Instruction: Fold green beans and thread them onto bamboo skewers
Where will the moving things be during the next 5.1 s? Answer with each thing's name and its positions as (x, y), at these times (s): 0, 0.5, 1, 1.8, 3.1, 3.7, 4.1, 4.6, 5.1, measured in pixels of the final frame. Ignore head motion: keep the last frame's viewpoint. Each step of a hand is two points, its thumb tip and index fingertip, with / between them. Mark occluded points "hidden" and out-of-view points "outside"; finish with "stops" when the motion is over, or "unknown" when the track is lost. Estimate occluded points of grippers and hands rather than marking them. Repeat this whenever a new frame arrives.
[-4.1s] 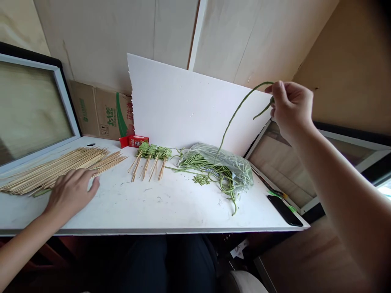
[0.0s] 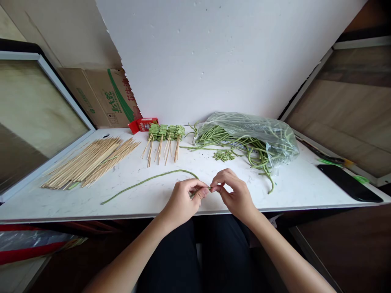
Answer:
left hand: (210, 188)/(211, 192) (214, 191)/(213, 189) (205, 185)/(208, 188) (202, 179)/(198, 164) (203, 182)/(204, 187) (204, 185)/(206, 191) (201, 183)/(207, 168) (209, 190)/(205, 168) (204, 185)/(204, 178)
right hand: (213, 184)/(211, 189) (216, 183)/(213, 188) (214, 178)/(216, 179) (211, 171)/(205, 169) (205, 182)/(205, 183) (208, 185)/(206, 186) (217, 177)/(218, 174) (210, 180)/(209, 181) (207, 188)/(207, 184)

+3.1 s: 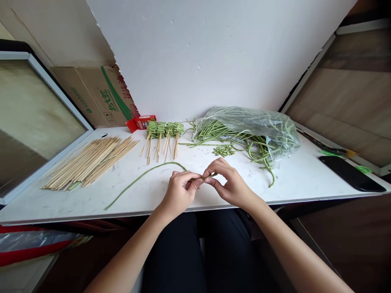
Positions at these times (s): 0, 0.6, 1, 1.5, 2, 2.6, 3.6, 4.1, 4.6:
left hand: (203, 179)/(204, 183) (204, 181)/(206, 187) (201, 179)/(206, 165) (209, 186)/(205, 164) (204, 181)/(204, 174) (206, 184)/(205, 190) (204, 181)/(209, 180) (204, 182)/(203, 172) (203, 182)/(204, 181)
right hand: (205, 178)/(205, 179) (208, 181)/(206, 182) (218, 173)/(219, 169) (210, 176)/(209, 178) (207, 184)/(207, 181) (213, 183)/(212, 188) (230, 172)/(222, 167) (210, 185)/(209, 177) (205, 181)/(205, 181)

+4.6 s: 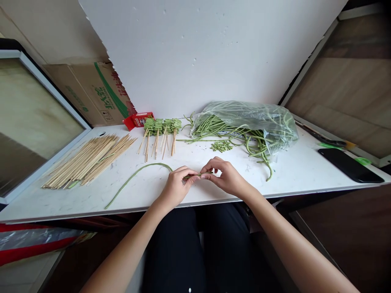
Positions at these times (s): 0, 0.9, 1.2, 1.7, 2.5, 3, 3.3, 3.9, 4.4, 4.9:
long green bean: (150, 164) (144, 165) (144, 164) (137, 164) (136, 164) (138, 166) (139, 167) (135, 170) stops
left hand: (199, 177)/(200, 176) (196, 175)/(198, 175) (198, 175)/(199, 175) (196, 172)/(198, 176) (187, 178)/(188, 171) (187, 177)/(190, 178) (189, 178)/(191, 181) (188, 183)/(192, 190) (192, 180)/(195, 181) (186, 179)/(189, 169)
right hand: (201, 175)/(202, 176) (198, 178)/(198, 175) (200, 172)/(198, 175) (208, 164)/(207, 163) (194, 180)/(191, 170) (191, 178)/(190, 175) (191, 178)/(191, 180) (191, 178)/(194, 186) (219, 156)/(217, 158) (197, 175)/(195, 167)

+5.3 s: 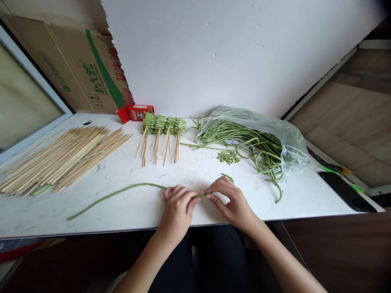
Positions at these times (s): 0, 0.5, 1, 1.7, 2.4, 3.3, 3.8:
long green bean: (138, 184) (138, 189) (137, 188) (141, 190) (149, 194) (145, 193) (150, 194)
left hand: (198, 196)/(200, 196) (200, 204)/(202, 215) (201, 201)/(206, 203) (194, 198)/(203, 182) (197, 196)/(200, 197) (201, 201)/(203, 205) (193, 198)/(197, 182)
right hand: (208, 197)/(204, 194) (204, 204)/(205, 211) (231, 172)/(224, 168) (204, 203)/(201, 194) (204, 200)/(202, 198) (228, 172)/(228, 172) (204, 205)/(200, 194)

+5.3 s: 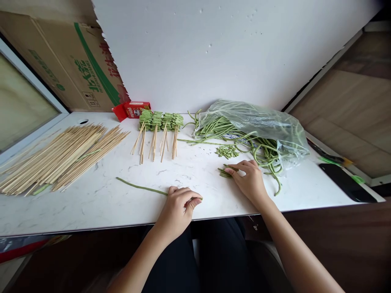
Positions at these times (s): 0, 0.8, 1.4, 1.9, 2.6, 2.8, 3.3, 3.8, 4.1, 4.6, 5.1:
long green bean: (156, 191) (161, 194) (162, 194) (162, 192) (166, 193) (167, 192) (171, 192) (160, 200) (164, 201) (156, 201) (154, 202)
left hand: (200, 198)/(202, 202) (195, 193)/(197, 180) (197, 193)/(200, 194) (197, 193)/(199, 193) (199, 197)/(201, 205) (199, 201)/(201, 214) (202, 203)/(204, 214) (197, 195)/(200, 194) (198, 197)/(202, 202) (195, 195)/(196, 208) (195, 191)/(198, 199)
right hand: (226, 168)/(227, 166) (202, 198)/(200, 191) (208, 191)/(203, 190) (206, 190)/(204, 192) (207, 196)/(203, 201) (203, 203)/(204, 209) (208, 207)/(207, 209) (204, 194)/(202, 197) (205, 194)/(204, 197) (206, 200)/(207, 207) (231, 165)/(228, 164)

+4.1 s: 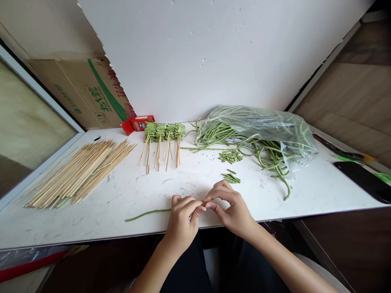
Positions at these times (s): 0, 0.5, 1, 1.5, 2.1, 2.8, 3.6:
long green bean: (168, 210) (161, 210) (159, 211) (158, 215) (164, 214) (167, 208) (164, 207)
left hand: (201, 204)/(205, 209) (198, 203)/(200, 216) (197, 199)/(201, 206) (195, 199)/(197, 186) (201, 203)/(200, 192) (200, 201)/(203, 201) (202, 199)/(202, 199)
right hand: (208, 202)/(207, 205) (207, 208)/(209, 215) (234, 170)/(232, 169) (213, 195)/(209, 190) (209, 203)/(205, 199) (210, 203)/(204, 202) (227, 188)/(218, 183)

